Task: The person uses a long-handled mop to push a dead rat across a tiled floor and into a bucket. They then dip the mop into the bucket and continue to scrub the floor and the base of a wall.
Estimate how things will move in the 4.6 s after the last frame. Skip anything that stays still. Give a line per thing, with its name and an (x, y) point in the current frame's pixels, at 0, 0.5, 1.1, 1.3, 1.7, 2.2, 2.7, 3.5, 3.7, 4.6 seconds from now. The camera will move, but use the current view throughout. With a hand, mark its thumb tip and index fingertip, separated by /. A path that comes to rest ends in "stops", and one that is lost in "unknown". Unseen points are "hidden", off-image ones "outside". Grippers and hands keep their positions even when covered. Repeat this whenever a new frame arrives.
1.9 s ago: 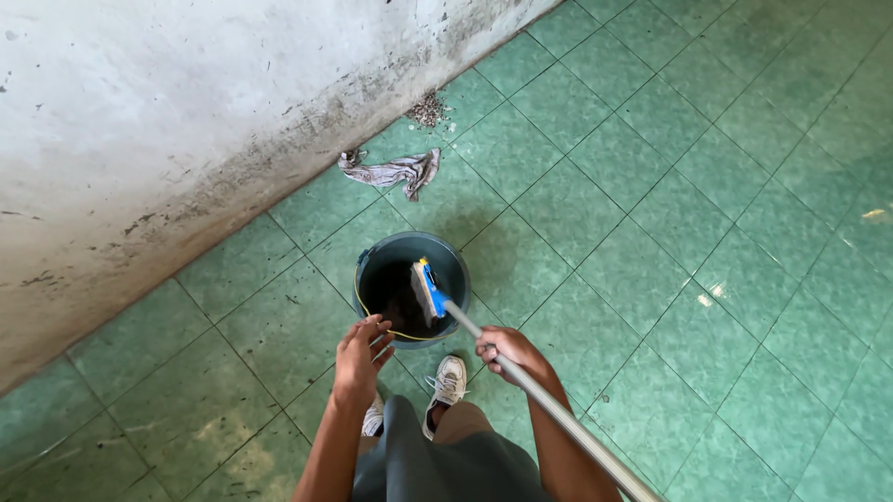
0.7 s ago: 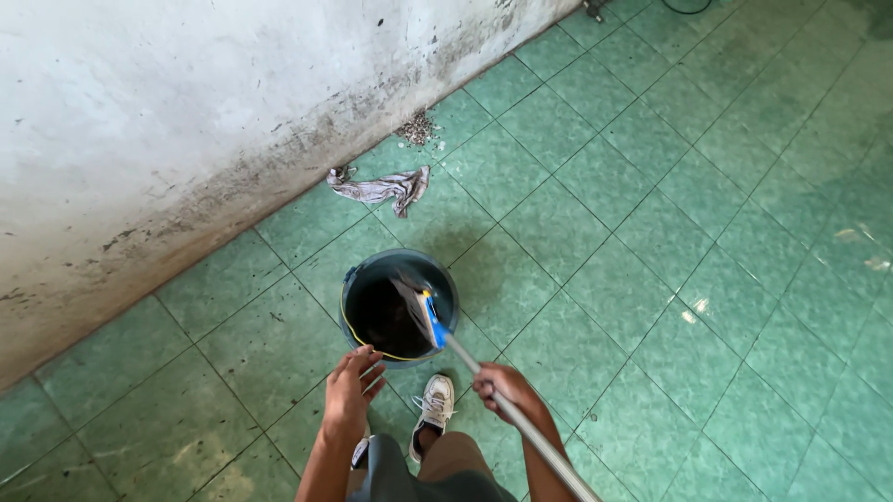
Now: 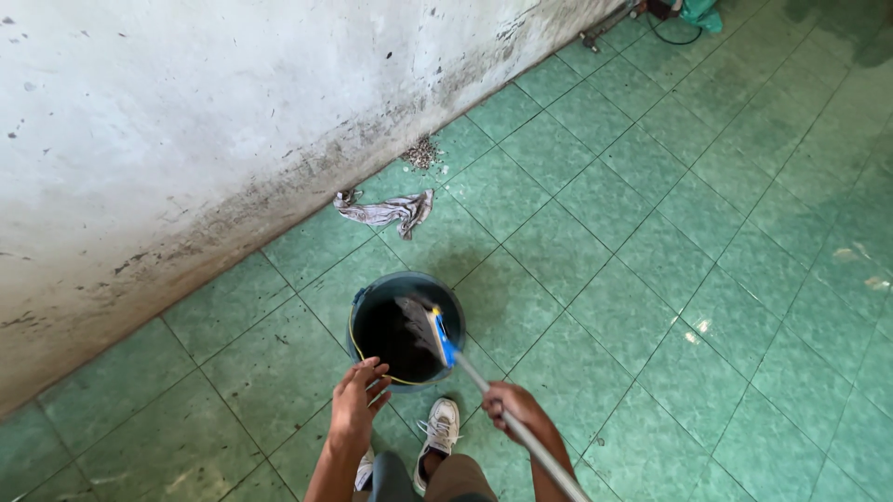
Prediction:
long-handled mop with gray strings: (481, 383) (481, 375) (535, 196) (526, 152) (512, 120) (486, 115) (466, 97) (499, 154) (491, 176) (481, 194)
left hand: (367, 365)/(376, 361) (359, 348)/(370, 344) (376, 242)/(387, 242) (395, 211)/(403, 213) (402, 193)/(410, 195) (376, 185)/(383, 191) (353, 140)/(358, 143) (373, 196)/(377, 200) (401, 202)/(406, 206) (492, 243)/(494, 243)
right hand: (487, 397)/(487, 397) (495, 394)/(492, 393) (539, 212)/(533, 194) (528, 162)/(519, 150) (514, 124)/(505, 119) (490, 118)/(480, 116) (464, 95)/(456, 93) (518, 160)/(514, 168) (509, 169)/(500, 177) (529, 235)/(534, 230)

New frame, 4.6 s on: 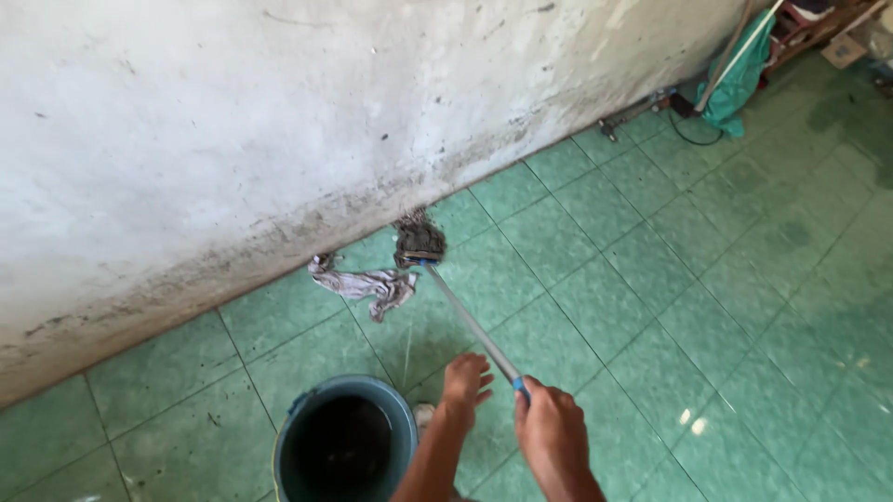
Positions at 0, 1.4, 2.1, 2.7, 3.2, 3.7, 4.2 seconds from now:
long-handled mop with gray strings: (472, 323) (479, 285) (479, 352) (464, 324) (464, 391) (475, 261) (465, 372)
striped gray-white rag: (367, 284) (391, 271) (366, 289) (374, 267) (365, 285) (382, 245) (370, 260)
left hand: (481, 359)/(484, 356) (448, 360)/(451, 358) (506, 368)/(508, 373) (469, 357)/(474, 355) (499, 407)/(509, 418) (415, 340)/(419, 341) (416, 368)/(421, 364)
right hand: (521, 388)/(528, 379) (531, 336)/(532, 332) (573, 422)/(575, 410) (523, 399)/(518, 393) outside/(520, 475) (515, 322)/(517, 312) (536, 468)/(528, 445)

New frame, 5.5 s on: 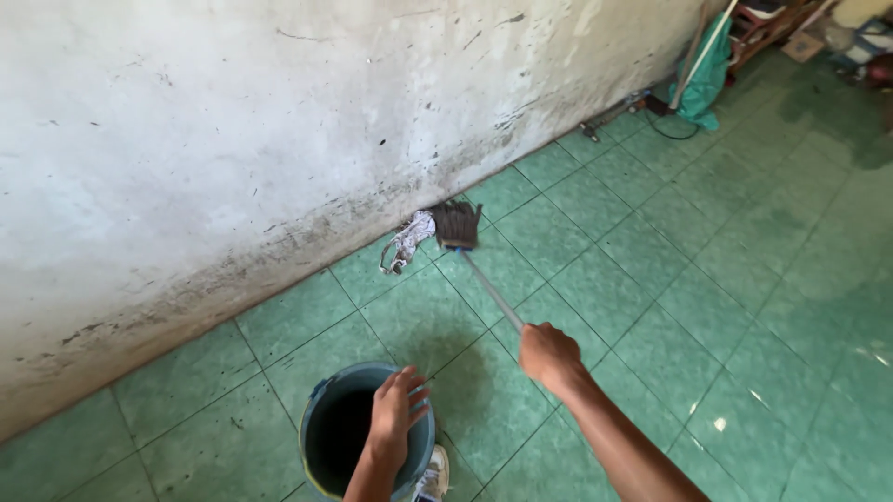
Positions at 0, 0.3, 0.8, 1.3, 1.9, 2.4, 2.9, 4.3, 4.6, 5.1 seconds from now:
long-handled mop with gray strings: (490, 287) (537, 403) (533, 424) (497, 287) (560, 385) (542, 374) (496, 283) (506, 308) (530, 333) (517, 424)
striped gray-white rag: (410, 237) (441, 285) (435, 320) (446, 251) (455, 277) (452, 270) (457, 207) (447, 226) (447, 211) (447, 211)
left hand: (405, 373)/(412, 370) (438, 408)/(444, 402) (433, 440)/(444, 435) (408, 366)/(415, 358) (375, 379)/(388, 369) (427, 377)/(435, 372) (428, 387)/(433, 383) (569, 382)/(574, 396) (587, 409)/(591, 421) (530, 448)/(530, 451)
right hand: (534, 350)/(531, 342) (637, 482)/(631, 478) (604, 488)/(607, 473) (523, 329)/(517, 335) (662, 432)/(671, 439) (610, 445)/(611, 438) (507, 330)/(507, 330) (592, 484)/(594, 480) outside outside

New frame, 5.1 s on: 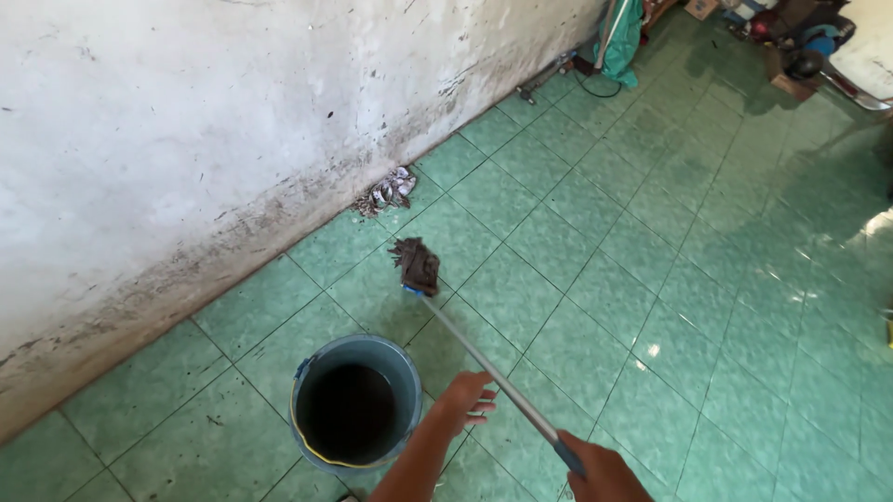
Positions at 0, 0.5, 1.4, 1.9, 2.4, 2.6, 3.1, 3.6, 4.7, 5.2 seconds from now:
long-handled mop with gray strings: (477, 356) (452, 251) (491, 427) (443, 419) (454, 300) (456, 278) (345, 308) (260, 328) (232, 324) (355, 242)
left hand: (491, 376)/(492, 381) (398, 322)/(404, 317) (366, 339)/(375, 334) (329, 327)/(341, 326) (312, 313)/(327, 308) (282, 322)/(302, 315) (247, 281)/(271, 278) (195, 258)/(220, 256) (182, 250)/(207, 249) (169, 233)/(195, 234)
right hand: (570, 470)/(560, 434) (499, 307)/(499, 301) (579, 473)/(576, 459) (512, 492)/(516, 482) (493, 352)/(496, 351) (476, 343)/(481, 337) (339, 384)/(351, 376) (275, 405)/(287, 403) (196, 409)/(221, 402) (343, 312)/(356, 307)

